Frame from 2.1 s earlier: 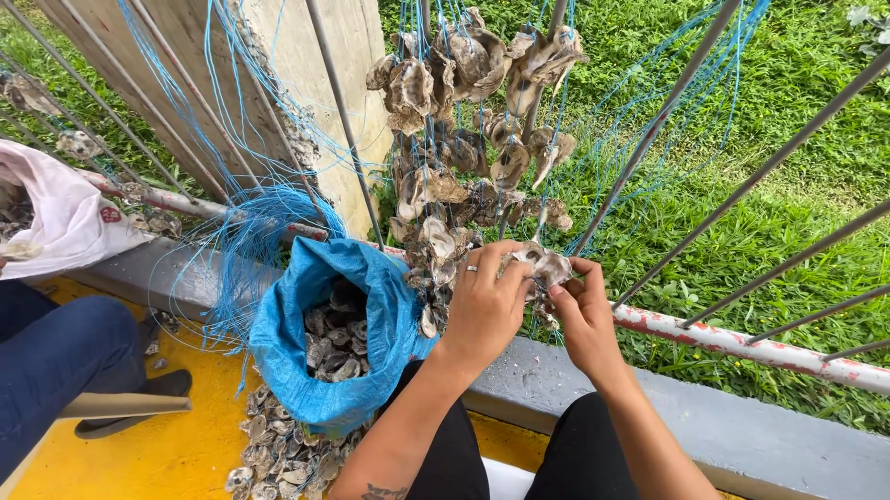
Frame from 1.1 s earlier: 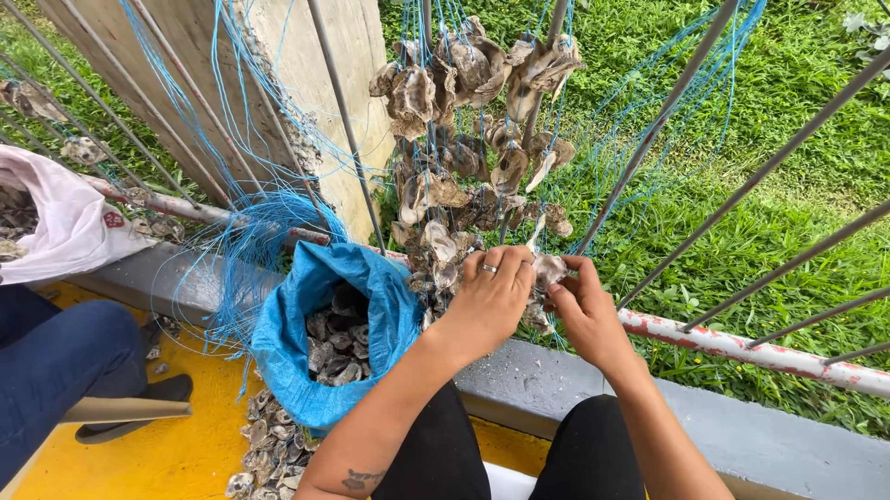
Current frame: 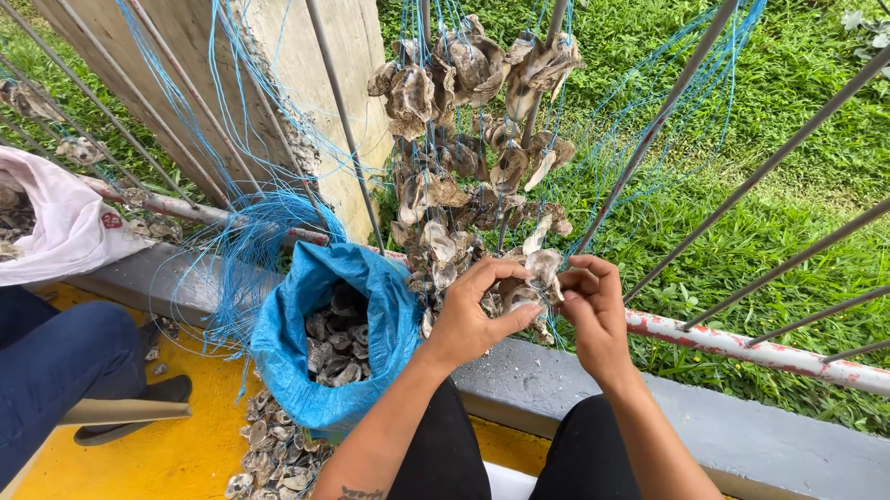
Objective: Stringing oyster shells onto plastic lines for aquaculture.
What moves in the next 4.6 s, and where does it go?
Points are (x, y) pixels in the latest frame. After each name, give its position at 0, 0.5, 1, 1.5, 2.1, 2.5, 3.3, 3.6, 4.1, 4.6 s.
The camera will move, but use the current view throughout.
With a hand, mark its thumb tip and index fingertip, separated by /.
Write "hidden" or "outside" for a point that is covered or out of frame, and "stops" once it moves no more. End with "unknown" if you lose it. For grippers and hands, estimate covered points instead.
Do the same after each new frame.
oyster shells on blue line: (541, 272) (539, 288) (536, 290) (537, 291) (525, 335) (514, 334) (591, 293) (574, 317) (577, 326) (584, 327)
left hand: (535, 312)/(527, 277) (520, 293)/(530, 282) (523, 289)/(524, 291) (520, 290)/(518, 276) (548, 305)/(568, 292) (547, 321)/(556, 319) (576, 263)/(568, 271) (584, 278)/(575, 282) (594, 294)/(606, 261) (601, 320)/(605, 271)
right hand: (571, 293)/(576, 262) (557, 300)/(555, 272) (556, 301)/(550, 279) (530, 308)/(536, 285) (532, 352)/(529, 344) (543, 366)/(538, 357) (627, 291)/(628, 280) (610, 309)/(604, 303) (602, 305)/(604, 293) (612, 297)/(613, 287)

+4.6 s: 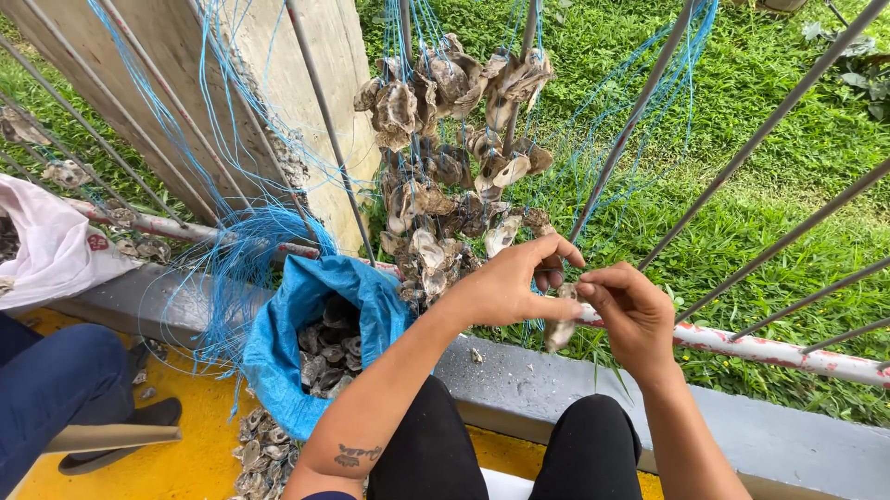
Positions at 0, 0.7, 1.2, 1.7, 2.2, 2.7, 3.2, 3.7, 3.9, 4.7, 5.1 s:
oyster shells on blue line: (560, 321) (561, 314) (546, 326) (545, 296) (555, 292) (549, 291) (555, 276) (555, 287) (548, 298) (545, 297) (546, 307)
left hand: (574, 312)/(577, 266) (545, 301)/(556, 258) (518, 275)/(506, 273) (554, 270)/(552, 269) (554, 278)/(550, 264) (550, 290)/(543, 270) (543, 265)/(544, 252) (547, 258)/(551, 244) (544, 259)/(553, 243) (546, 255)/(542, 244) (541, 263)/(533, 257)
right hand: (586, 292)/(586, 282) (581, 286)/(581, 278) (561, 301)/(562, 296) (561, 290)/(565, 279) (563, 272)/(569, 264) (553, 275)/(560, 264) (560, 260)/(559, 249) (566, 253)/(567, 244) (568, 251)/(566, 244) (557, 265)/(581, 231) (557, 268)/(560, 255)

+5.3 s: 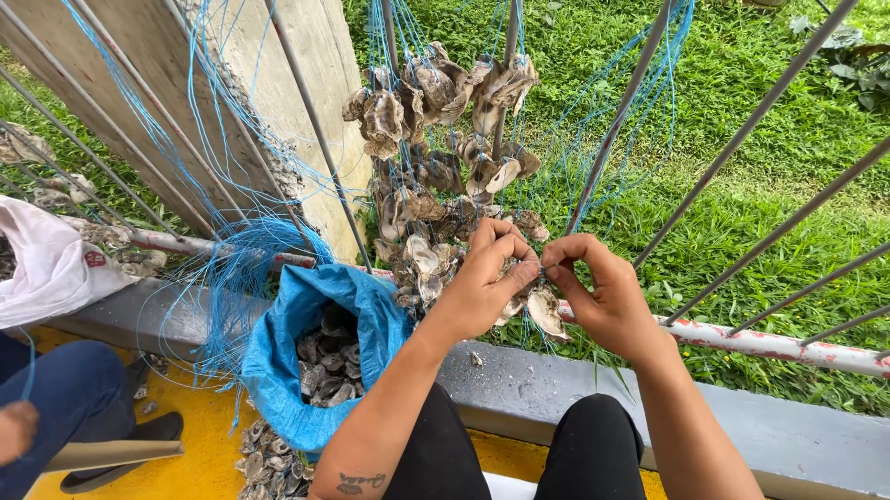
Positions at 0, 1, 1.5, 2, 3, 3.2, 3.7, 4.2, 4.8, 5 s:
oyster shells on blue line: (545, 311) (531, 305) (546, 290) (539, 293) (530, 286) (530, 285) (527, 289) (514, 290) (542, 292) (548, 290)
left hand: (537, 268)/(530, 263) (536, 258)/(529, 257) (514, 265)/(521, 255) (518, 280)/(519, 270) (540, 309)/(540, 294) (541, 323)/(541, 317) (518, 314)/(513, 315) (508, 247)/(508, 254) (549, 255)/(553, 255) (553, 258)/(551, 252)
right hand: (550, 271)/(552, 259) (542, 276)/(544, 270) (558, 262)/(557, 259) (555, 267)/(557, 263) (544, 264)/(553, 259) (546, 262)/(555, 259) (550, 258)/(559, 256) (559, 279)/(567, 272) (550, 255)/(557, 241) (550, 245)/(560, 235)

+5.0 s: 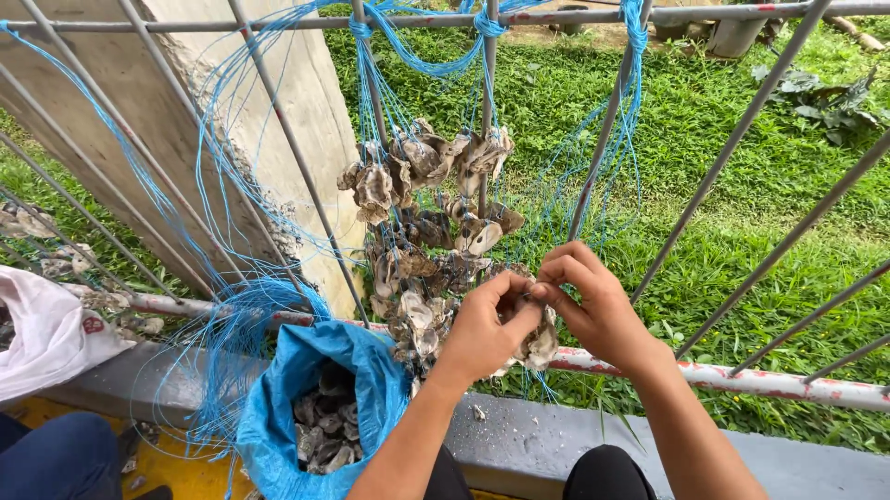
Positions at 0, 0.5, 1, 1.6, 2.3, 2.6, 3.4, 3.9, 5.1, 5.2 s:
oyster shells on blue line: (537, 335) (536, 348) (533, 341) (524, 332) (514, 341) (528, 328) (528, 343) (512, 349) (500, 349) (501, 348)
left hand: (540, 304)/(538, 298) (531, 293)/(522, 279) (530, 296)/(524, 286) (527, 299)/(526, 292) (515, 293)/(514, 285) (514, 294)/(512, 286) (512, 315)/(524, 304) (517, 300)/(510, 293) (507, 304)/(509, 309) (507, 304)/(509, 310)
right hand: (536, 292)/(545, 282) (529, 280)/(532, 274) (533, 287)/(541, 277) (535, 277)/(536, 292) (529, 319)/(527, 279) (531, 303)/(528, 283) (535, 303)/(534, 293) (534, 322)/(532, 283) (520, 321)/(519, 309) (521, 318)/(519, 308)

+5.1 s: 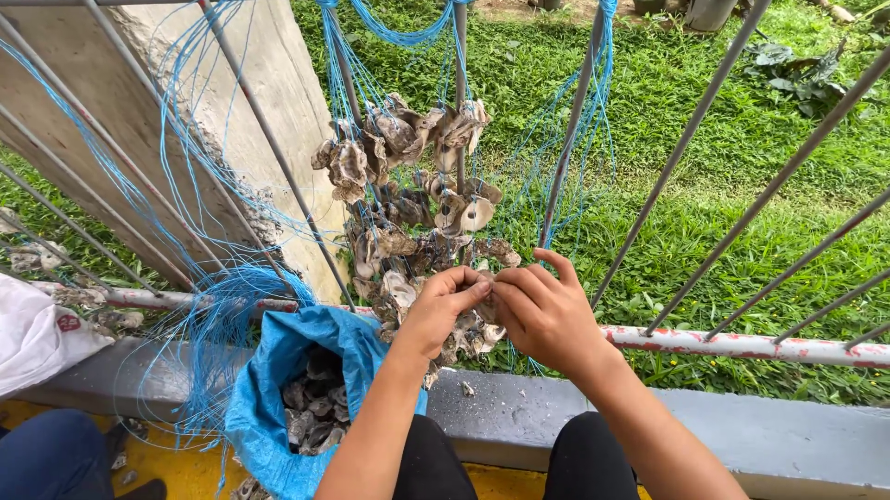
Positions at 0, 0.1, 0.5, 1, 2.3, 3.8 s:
oyster shells on blue line: (481, 329) (482, 328) (485, 325) (487, 312) (485, 341) (493, 403)
left hand: (486, 285)/(490, 289) (487, 285)/(489, 290) (492, 286)/(491, 286) (494, 298)/(489, 300) (493, 294)/(490, 294) (469, 372)/(471, 360)
right hand: (499, 300)/(496, 288) (499, 297)/(497, 287) (504, 286)/(504, 280) (513, 273)/(516, 269) (512, 320)/(508, 304) (497, 383)/(496, 382)

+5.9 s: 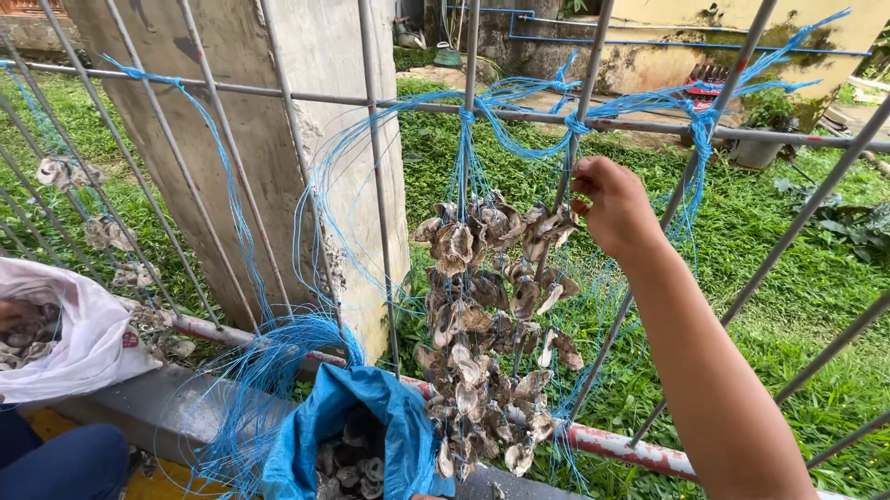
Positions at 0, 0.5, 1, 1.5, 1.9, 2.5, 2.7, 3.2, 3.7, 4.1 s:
thin blue plastic line: (574, 174) (586, 182) (598, 288) (620, 410) (591, 422) (653, 451) (668, 466) (682, 478) (688, 483) (686, 491)
right hand: (590, 163)/(586, 169) (615, 169)/(619, 152) (628, 319)/(619, 315) (651, 464)/(644, 456) (602, 472)/(601, 442) (678, 480)/(659, 483) outside/(665, 499) outside outside outside

